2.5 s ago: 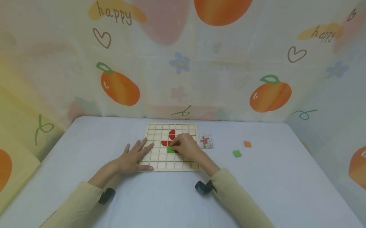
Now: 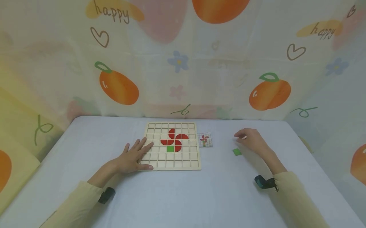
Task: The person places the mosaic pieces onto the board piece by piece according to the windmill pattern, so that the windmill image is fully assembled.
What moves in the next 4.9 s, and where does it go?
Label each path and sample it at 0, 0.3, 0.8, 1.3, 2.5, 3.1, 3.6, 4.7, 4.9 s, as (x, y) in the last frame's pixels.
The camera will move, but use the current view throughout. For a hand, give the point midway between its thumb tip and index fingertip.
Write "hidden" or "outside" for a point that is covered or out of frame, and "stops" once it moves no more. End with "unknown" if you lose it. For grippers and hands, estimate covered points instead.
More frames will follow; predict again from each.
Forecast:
orange square tile: hidden (247, 142) (250, 140) (250, 139) (228, 138) (214, 141) (202, 146) (176, 153) (173, 154)
right hand: (233, 138) (242, 141) (247, 140) (247, 140) (225, 137) (210, 140) (198, 145) (172, 151) (169, 153)

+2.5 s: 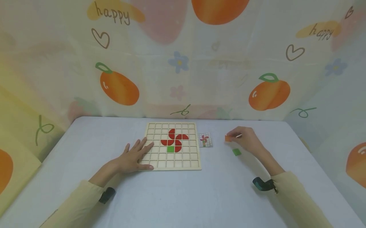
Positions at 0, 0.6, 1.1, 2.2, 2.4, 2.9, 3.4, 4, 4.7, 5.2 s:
orange square tile: (228, 138) (214, 141) (202, 146) (176, 153) (173, 154) (170, 156) stops
right hand: (225, 137) (210, 140) (198, 145) (172, 151) (169, 153) (166, 154) (166, 155) (176, 150) (208, 147) (223, 147)

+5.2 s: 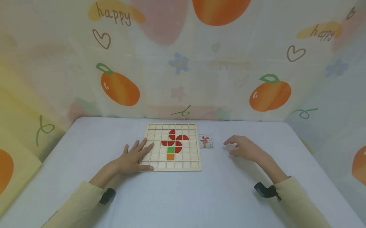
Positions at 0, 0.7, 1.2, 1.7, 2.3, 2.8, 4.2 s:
green square tile: hidden (236, 152) (231, 151) (219, 151) (202, 154) (188, 155) (170, 164)
right hand: (223, 148) (233, 151) (228, 150) (216, 149) (198, 152) (184, 153) (167, 162)

